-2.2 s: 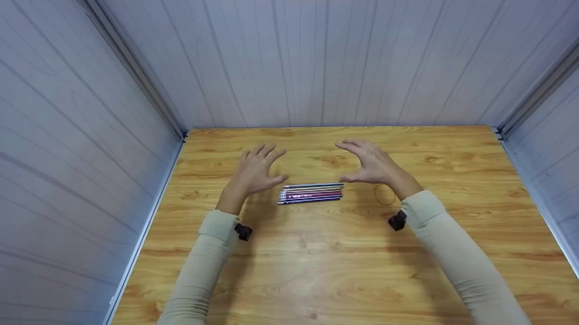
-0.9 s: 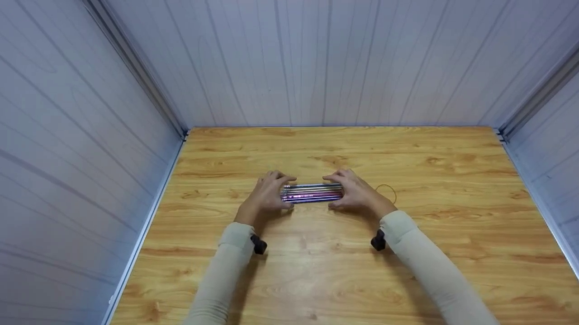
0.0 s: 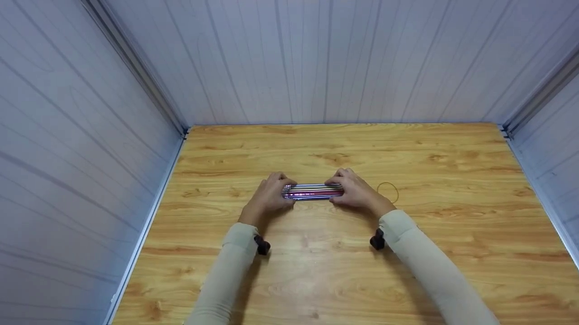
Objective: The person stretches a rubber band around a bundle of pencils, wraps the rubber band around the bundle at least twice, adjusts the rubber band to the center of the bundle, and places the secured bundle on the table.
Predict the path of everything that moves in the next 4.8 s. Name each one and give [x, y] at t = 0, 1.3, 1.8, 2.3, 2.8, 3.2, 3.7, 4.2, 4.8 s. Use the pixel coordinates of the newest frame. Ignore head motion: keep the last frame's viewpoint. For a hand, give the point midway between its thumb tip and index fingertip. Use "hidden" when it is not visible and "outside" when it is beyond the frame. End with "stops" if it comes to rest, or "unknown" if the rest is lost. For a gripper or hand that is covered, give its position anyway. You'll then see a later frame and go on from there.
bundle of colored pencils: [312, 191] [312, 192] [313, 193] [312, 193] [313, 193] [314, 192] [313, 186] [315, 180] [316, 179]

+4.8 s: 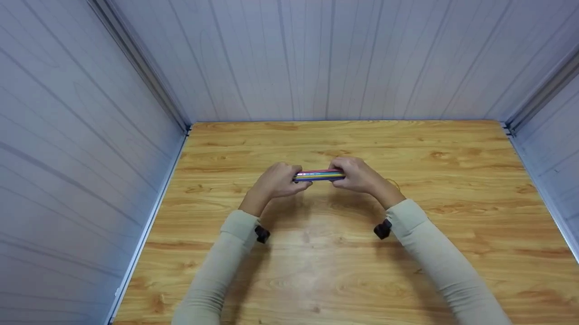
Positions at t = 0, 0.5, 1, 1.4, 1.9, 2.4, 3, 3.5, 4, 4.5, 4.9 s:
bundle of colored pencils: [318, 175] [316, 171] [310, 165] [310, 162] [311, 163] stops
left hand: [301, 180] [298, 177] [291, 172] [292, 169] [292, 170] stops
right hand: [329, 177] [329, 171] [349, 152] [346, 163] [343, 168] [344, 168] [344, 171] [343, 165] stops

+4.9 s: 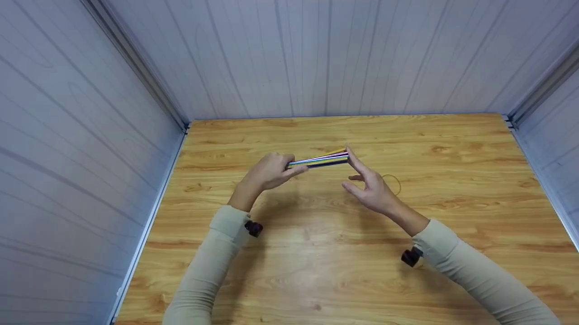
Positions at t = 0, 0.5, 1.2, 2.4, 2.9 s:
right hand: [342, 163] [341, 164] [341, 170] [375, 175] [380, 188]

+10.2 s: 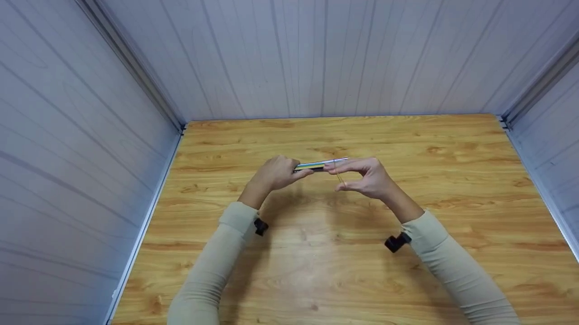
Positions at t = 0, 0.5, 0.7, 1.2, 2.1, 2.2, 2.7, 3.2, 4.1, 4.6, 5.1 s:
bundle of colored pencils: [316, 166] [317, 158] [318, 154] [319, 148] [322, 137] [321, 137] [323, 153] [325, 158] [322, 173] [321, 171] [319, 161]
orange rubber band: [339, 174] [336, 174] [335, 174] [337, 169] [359, 155] [360, 154] [353, 159] [351, 160] [346, 167] [347, 164] [342, 170]
left hand: [300, 173] [302, 167] [304, 166] [308, 161] [306, 151] [306, 152] [304, 158] [307, 163] [311, 175] [310, 175] [303, 168]
right hand: [329, 178] [323, 181] [321, 177] [323, 173] [351, 147] [353, 146] [346, 147] [338, 153] [332, 165] [333, 162] [327, 173]

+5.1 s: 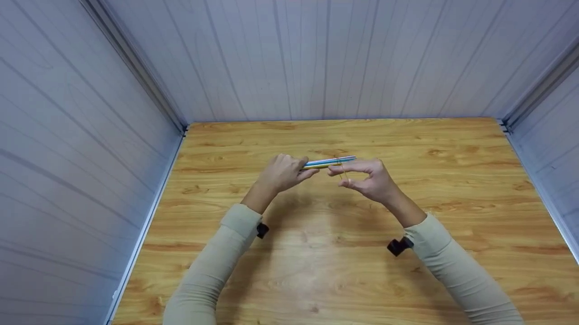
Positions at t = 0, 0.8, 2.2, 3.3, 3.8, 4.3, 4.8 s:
bundle of colored pencils: [321, 163] [319, 147] [324, 150] [330, 169] [332, 171] [333, 170] [330, 167]
orange rubber band: [345, 172] [338, 169] [363, 158] [351, 170] [345, 171] [344, 170] [344, 166]
right hand: [330, 175] [327, 176] [355, 147] [336, 167] [337, 171] [342, 168] [350, 165]

